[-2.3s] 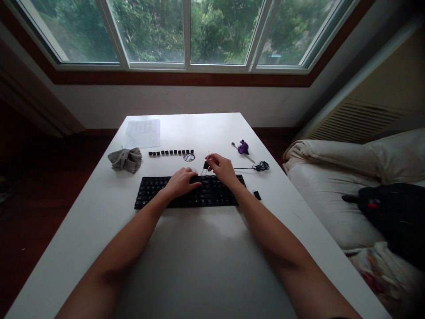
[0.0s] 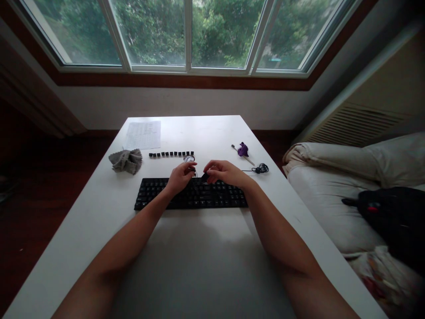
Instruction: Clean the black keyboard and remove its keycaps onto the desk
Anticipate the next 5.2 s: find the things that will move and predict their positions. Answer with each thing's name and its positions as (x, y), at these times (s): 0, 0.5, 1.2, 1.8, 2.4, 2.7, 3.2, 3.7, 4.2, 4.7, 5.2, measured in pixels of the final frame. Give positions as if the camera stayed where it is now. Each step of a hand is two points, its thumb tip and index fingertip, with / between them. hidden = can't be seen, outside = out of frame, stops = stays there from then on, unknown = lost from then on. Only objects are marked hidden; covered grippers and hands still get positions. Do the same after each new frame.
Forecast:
wire keycap puller with black handle: (205, 177) (213, 183) (221, 182) (221, 168) (212, 166) (211, 167) (212, 172) (217, 169) (210, 171) (220, 184) (217, 191)
black keycap: (194, 169) (195, 152) stops
black keycap: hidden hidden hidden hidden (206, 179) (206, 179) (206, 178) (206, 176) (201, 173) (211, 183) (207, 185)
left hand: (194, 173)/(197, 166) (196, 154)/(199, 149) (199, 153)/(200, 152) (200, 163)/(201, 163) (205, 187)/(205, 178) (205, 189)/(205, 178) (205, 189)/(204, 178) (205, 188)/(205, 176) (202, 176)/(205, 173) (209, 184)/(213, 184) (209, 187)/(209, 188)
right hand: (207, 173)/(204, 173) (216, 186)/(212, 187) (224, 180)/(219, 181) (221, 162)/(218, 164) (213, 160)/(210, 159) (212, 163)/(209, 160) (213, 175)/(209, 174) (221, 167)/(220, 165) (216, 169)/(210, 168) (227, 184)/(223, 181) (225, 193)/(220, 188)

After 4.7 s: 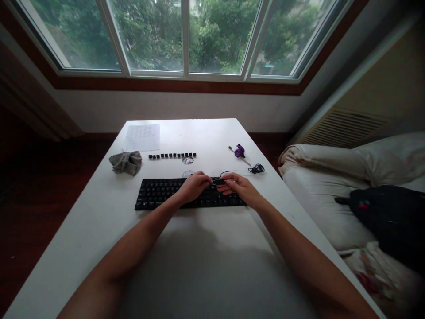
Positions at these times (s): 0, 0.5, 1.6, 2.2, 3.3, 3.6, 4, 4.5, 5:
wire keycap puller with black handle: (218, 182) (216, 188) (215, 196) (202, 214) (204, 213) (204, 213) (204, 213) (211, 207) (224, 163)
black keycap: (210, 182) (207, 184) (204, 178) (201, 169) (202, 151) (200, 153) stops
left hand: (208, 183)/(212, 183) (208, 185)/(208, 186) (203, 178)/(208, 179) (201, 172)/(205, 169) (204, 153)/(206, 152) (202, 155)/(203, 152) (201, 155)/(202, 152) (203, 157)/(204, 154) (207, 189)/(207, 179)
right hand: (226, 181)/(222, 179) (223, 190)/(219, 186) (220, 197)/(217, 195) (209, 214)/(204, 212) (210, 214)/(205, 211) (210, 214)/(204, 211) (210, 214)/(204, 211) (216, 204)/(213, 202) (228, 160)/(230, 160)

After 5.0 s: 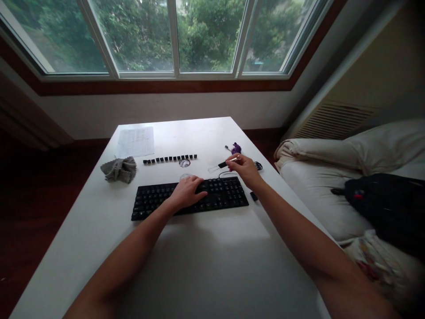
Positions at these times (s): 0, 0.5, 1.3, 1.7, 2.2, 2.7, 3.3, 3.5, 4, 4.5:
wire keycap puller with black handle: (222, 165) (210, 167) (216, 175) (217, 173) (213, 175) (216, 175) (211, 192) (196, 240) (197, 244) (197, 244)
black keycap: hidden (208, 181) (206, 181) (206, 181) (205, 181) (206, 182) (200, 176) (198, 166) (202, 154) (201, 154)
left hand: (207, 193)/(206, 182) (209, 198)/(208, 182) (208, 197)/(207, 181) (203, 186)/(207, 176) (204, 182)/(212, 181) (207, 180)/(210, 184) (202, 177)/(202, 174) (198, 170)/(200, 166) (201, 156)/(207, 151) (201, 157)/(205, 151)
right hand: (227, 161)/(228, 161) (208, 163)/(208, 165) (220, 173)/(219, 173) (221, 171)/(220, 171) (217, 173)/(217, 173) (220, 173)/(220, 172) (215, 188)/(213, 189) (199, 236)/(195, 234) (201, 240)/(194, 239) (201, 241)/(195, 240)

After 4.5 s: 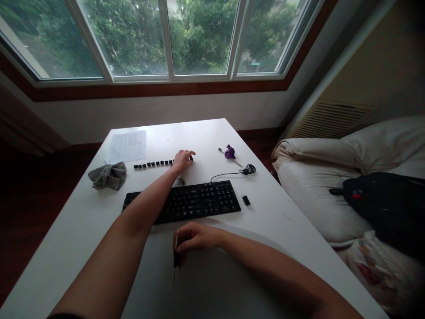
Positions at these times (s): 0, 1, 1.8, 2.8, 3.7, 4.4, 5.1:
wire keycap puller with black handle: (177, 258) (210, 168) (210, 181) (203, 176) (208, 175) (194, 197) (216, 171)
black keycap: hidden hidden (204, 186) (196, 183) (188, 173) (198, 158) (197, 160)
left hand: (191, 161)/(196, 155) (199, 194)/(201, 186) (200, 198)/(202, 186) (197, 186)/(203, 183) (191, 175)/(192, 169) (199, 160)/(200, 158) (204, 181)/(207, 179)
right hand: (180, 255)/(176, 253) (212, 164)/(213, 167) (211, 182)/(207, 182) (205, 174)/(206, 174) (209, 169)/(211, 171) (199, 202)/(198, 204) (216, 168)/(217, 170)

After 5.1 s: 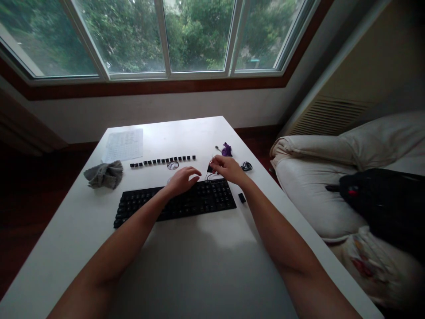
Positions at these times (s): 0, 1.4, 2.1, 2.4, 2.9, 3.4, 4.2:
wire keycap puller with black handle: (211, 168) (213, 170) (206, 172) (207, 171) (200, 176) stops
black keycap: hidden (203, 178) (199, 182) (198, 181) (193, 184) (192, 183) (188, 183)
left hand: (199, 178)/(202, 176) (197, 190)/(201, 185) (198, 184)/(202, 178) (197, 181)/(201, 177) (194, 177)/(200, 180) (193, 178)/(199, 174) (190, 176)/(196, 174)
right hand: (210, 166)/(211, 167) (217, 169)/(216, 168) (208, 169)/(207, 169) (209, 167)/(207, 167) (200, 174)/(198, 172) (201, 167)/(201, 167) (201, 169)/(201, 169)

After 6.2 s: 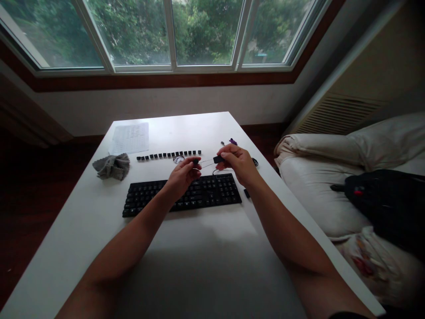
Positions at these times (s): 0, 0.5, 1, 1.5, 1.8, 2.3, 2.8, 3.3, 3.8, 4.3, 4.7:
wire keycap puller with black handle: (218, 159) (217, 160) (217, 160) (217, 160) (218, 160) (216, 223) (218, 225) (218, 225) (217, 224) (213, 220) (196, 216)
black keycap: (195, 163) (198, 164) (198, 166) (199, 164) (197, 164) (195, 155) (206, 152) stops
left hand: (196, 163)/(199, 159) (196, 164)/(198, 164) (197, 166)/(198, 164) (200, 165)/(202, 162) (200, 168)/(200, 162) (199, 157)/(200, 153) (206, 154)/(209, 151) (206, 154)/(208, 150) (207, 153)/(208, 150) (184, 161)/(188, 158) (124, 195)/(126, 190)
right hand: (220, 154)/(219, 155) (219, 154)/(219, 155) (219, 155)/(218, 156) (220, 155)/(219, 156) (221, 155)/(220, 156) (218, 219)/(216, 219) (218, 219)/(216, 219) (217, 218)/(216, 219) (218, 217)/(216, 218) (217, 216)/(213, 215) (200, 217)/(201, 212)

